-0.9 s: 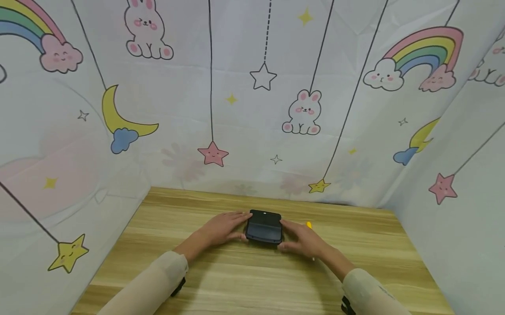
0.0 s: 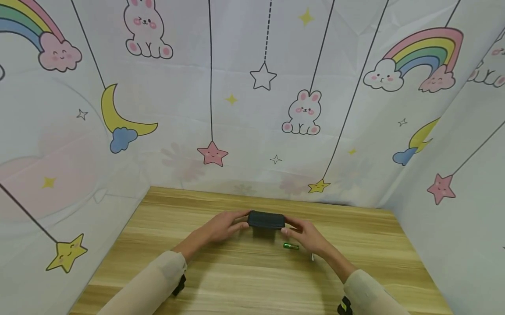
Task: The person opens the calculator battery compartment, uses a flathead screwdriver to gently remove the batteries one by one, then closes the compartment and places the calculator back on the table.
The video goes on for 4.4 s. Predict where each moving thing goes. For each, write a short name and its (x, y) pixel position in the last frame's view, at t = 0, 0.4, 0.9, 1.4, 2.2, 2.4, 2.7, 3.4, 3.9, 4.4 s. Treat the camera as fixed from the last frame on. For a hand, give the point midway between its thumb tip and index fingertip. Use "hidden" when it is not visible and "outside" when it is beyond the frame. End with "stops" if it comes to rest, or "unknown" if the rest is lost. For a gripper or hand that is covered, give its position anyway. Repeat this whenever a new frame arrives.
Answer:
black calculator: (267, 220) (267, 214) (270, 208) (270, 207) (268, 206) (269, 207) (269, 208) (269, 210) (268, 212) (267, 214)
left hand: (246, 216) (247, 210) (249, 206) (248, 202) stops
right hand: (278, 221) (279, 216) (282, 210) (282, 209) (282, 207) (283, 206) (283, 205) (283, 205) (282, 206) (281, 208)

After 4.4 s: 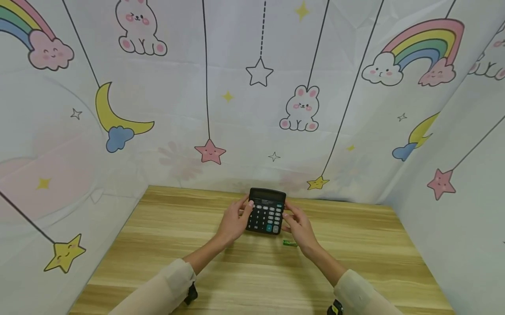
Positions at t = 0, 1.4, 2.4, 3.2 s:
black calculator: (265, 212) (260, 224) stops
left hand: (247, 196) (242, 206) (243, 210) (242, 211)
right hand: (279, 205) (274, 216) (270, 220) (270, 222)

